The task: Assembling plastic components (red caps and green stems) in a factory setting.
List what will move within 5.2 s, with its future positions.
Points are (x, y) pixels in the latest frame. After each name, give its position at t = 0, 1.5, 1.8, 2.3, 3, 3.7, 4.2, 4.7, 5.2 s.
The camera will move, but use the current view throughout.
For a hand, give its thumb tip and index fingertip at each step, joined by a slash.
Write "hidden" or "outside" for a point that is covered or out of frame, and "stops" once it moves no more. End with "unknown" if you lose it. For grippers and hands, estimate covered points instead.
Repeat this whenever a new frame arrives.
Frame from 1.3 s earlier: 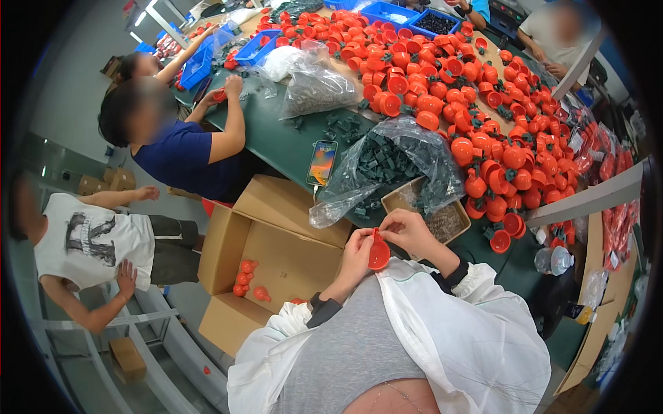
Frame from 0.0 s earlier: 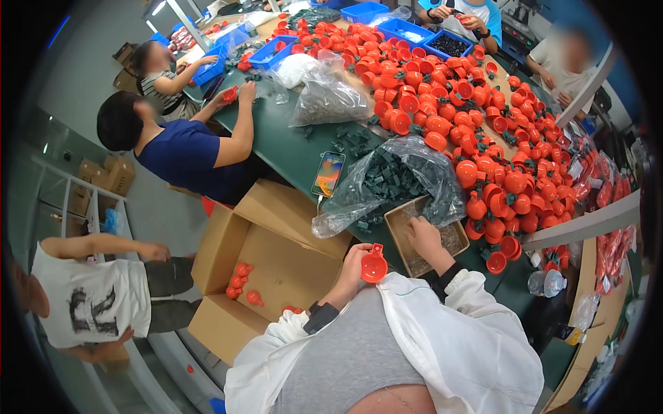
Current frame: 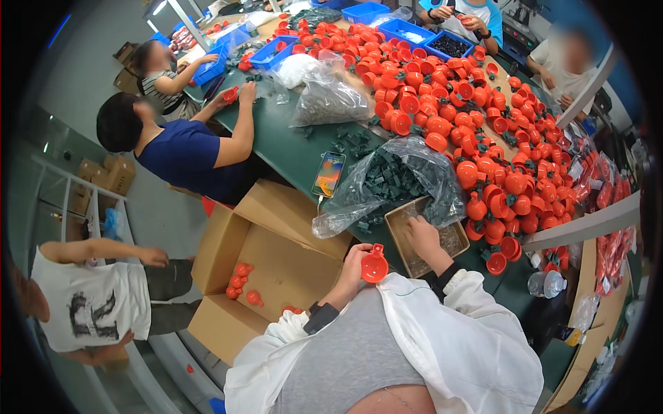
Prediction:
red plastic cup: (374, 267) (367, 261) (376, 265) (375, 265) (377, 266) (365, 258) (351, 264) hidden hidden
green plastic stem: hidden (411, 193) (400, 235) (393, 247) (394, 253) (387, 255) (369, 258) hidden hidden
left hand: (364, 250)/(372, 248) (356, 248)/(369, 241) (363, 246)/(383, 246) (360, 244)/(383, 252) (361, 248)/(380, 249) (373, 257)/(370, 249) (361, 268)/(352, 252) (281, 289)/(278, 290) (270, 289)/(267, 292)
right hand: (407, 232)/(410, 228) (409, 196)/(407, 183) (405, 243)/(399, 224) (402, 257)/(390, 243) (398, 262)/(387, 248) (384, 268)/(378, 253) (377, 260)/(365, 253) (471, 159)/(470, 153) (414, 243)/(414, 241)

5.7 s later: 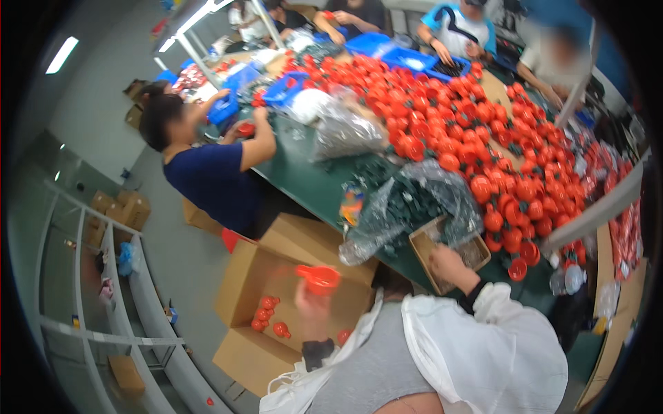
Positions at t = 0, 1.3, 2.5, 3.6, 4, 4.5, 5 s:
red plastic cup: (321, 279) (409, 289) (407, 290) (404, 287) (401, 283) (399, 274) (407, 277)
green plastic stem: hidden hidden hidden hidden hidden (433, 225) (428, 256)
left hand: (299, 281)/(314, 268) (402, 273)/(410, 274) (400, 271)/(406, 269) (395, 271)/(399, 265) (390, 268)/(398, 261) (387, 262)/(398, 252) (391, 258)/(413, 262)
right hand: (432, 262)/(434, 263) (437, 262)/(436, 260) (422, 261)/(418, 259) (411, 269)/(406, 260) (416, 218)/(410, 206) (433, 218)/(427, 217) (432, 266)/(423, 251)

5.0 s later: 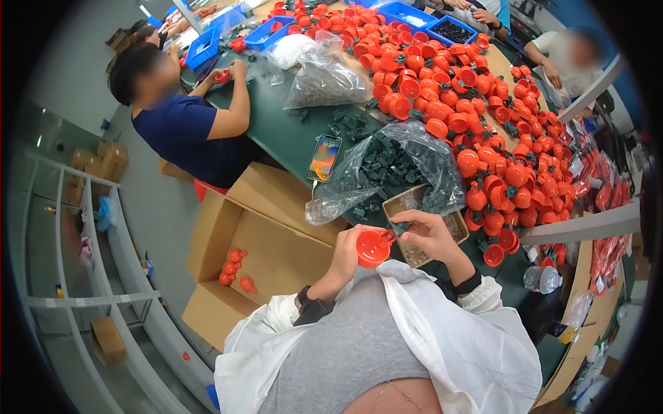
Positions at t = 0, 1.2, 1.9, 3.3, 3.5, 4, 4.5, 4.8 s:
red plastic cup: (373, 247) (372, 253) (364, 252) (350, 225) (442, 143) hidden hidden hidden
green plastic stem: (399, 228) (393, 239) (387, 243) (379, 220) hidden hidden hidden hidden
left hand: (358, 225)/(382, 232) (360, 234)/(378, 238) (356, 234)/(370, 238) (363, 223)/(356, 211) (322, 256)/(321, 235) outside outside outside
right hand: (401, 240)/(395, 221) (393, 248)/(384, 236) (385, 251)/(374, 240) (381, 227)/(371, 215) (448, 168)/(449, 154) (424, 190)/(418, 179) (418, 208)/(411, 204) (416, 213)/(411, 209)

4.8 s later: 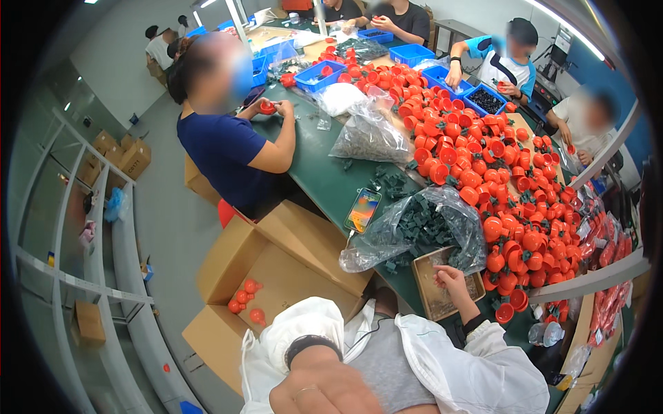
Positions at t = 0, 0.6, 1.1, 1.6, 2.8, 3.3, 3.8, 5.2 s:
red plastic cup: hidden (313, 335) (330, 338) (294, 301) (411, 300) (413, 299) (412, 298) (384, 311)
left hand: outside (296, 292)/(300, 292) (339, 336)/(324, 339) (285, 297)/(289, 296) (410, 282)/(412, 278) (414, 283)/(415, 275) (413, 282)/(412, 275) (396, 292)/(395, 291)
right hand: (441, 271)/(436, 267) (431, 281)/(432, 272) (438, 279)/(439, 276) (472, 237)/(469, 236) (431, 277)/(429, 274) (424, 282)/(422, 280) (420, 283)/(419, 281) (436, 285)/(435, 281)

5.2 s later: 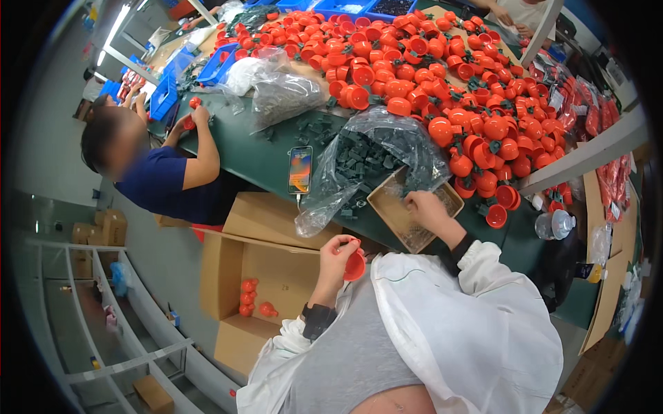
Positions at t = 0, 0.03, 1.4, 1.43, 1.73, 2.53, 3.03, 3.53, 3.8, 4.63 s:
red plastic cup: (353, 265) (351, 265) (395, 242) (394, 243) (390, 250) (393, 235) (368, 233) (361, 239) (362, 234) (361, 244)
green plastic stem: hidden hidden hidden hidden hidden hidden hidden hidden (437, 116) (379, 219)
left hand: (357, 241)/(357, 240) (353, 240)/(353, 239) (398, 216)/(401, 221) (396, 216)/(399, 221) (391, 225)/(397, 234) (386, 218)/(391, 212) (355, 218)/(362, 208) (356, 230)/(358, 217) (359, 227)/(361, 215) (343, 227)/(367, 225)
right hand: (403, 213)/(401, 209) (412, 207)/(411, 204) (399, 205)/(396, 203) (398, 203)/(395, 201) (390, 204)/(387, 202) (400, 216)/(399, 209) (380, 187)/(379, 179) (375, 176)/(374, 169) (440, 122)/(435, 113) (386, 225)/(371, 212)

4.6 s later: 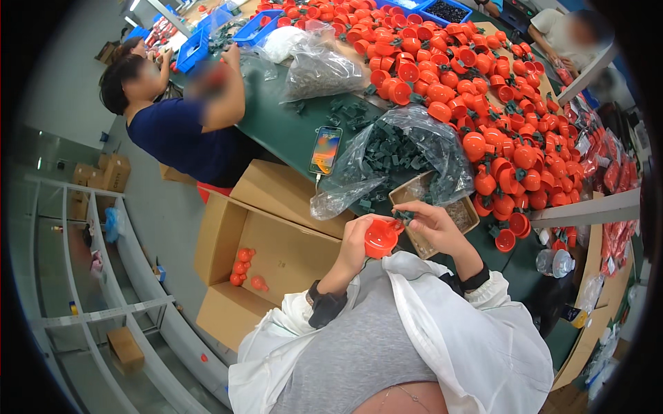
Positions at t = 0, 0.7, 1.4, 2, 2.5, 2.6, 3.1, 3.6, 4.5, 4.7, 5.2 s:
red plastic cup: (380, 238) (380, 237) (368, 232) (355, 236) (368, 200) (417, 157) hidden hidden hidden hidden hidden
green plastic stem: (404, 217) (396, 221) (392, 225) (379, 234) hidden hidden hidden hidden hidden hidden hidden
red plastic cup: hidden hidden hidden hidden hidden hidden hidden (285, 275) (366, 249) stops
left hand: (367, 217)/(390, 220) (364, 218)/(384, 222) (356, 213)/(380, 222) (368, 229)/(359, 228) (323, 226)/(312, 210) (276, 235)/(274, 230) (310, 278)/(311, 277) (287, 274)/(284, 268) (352, 233)/(364, 229) stops
right hand: (410, 225)/(398, 208) (403, 229)/(389, 211) (389, 234)/(381, 217) (376, 240)/(370, 228) (391, 203)/(384, 195) (436, 170)/(432, 163) (438, 196)/(434, 193) (416, 203)/(415, 201) (376, 224)/(373, 222) stops

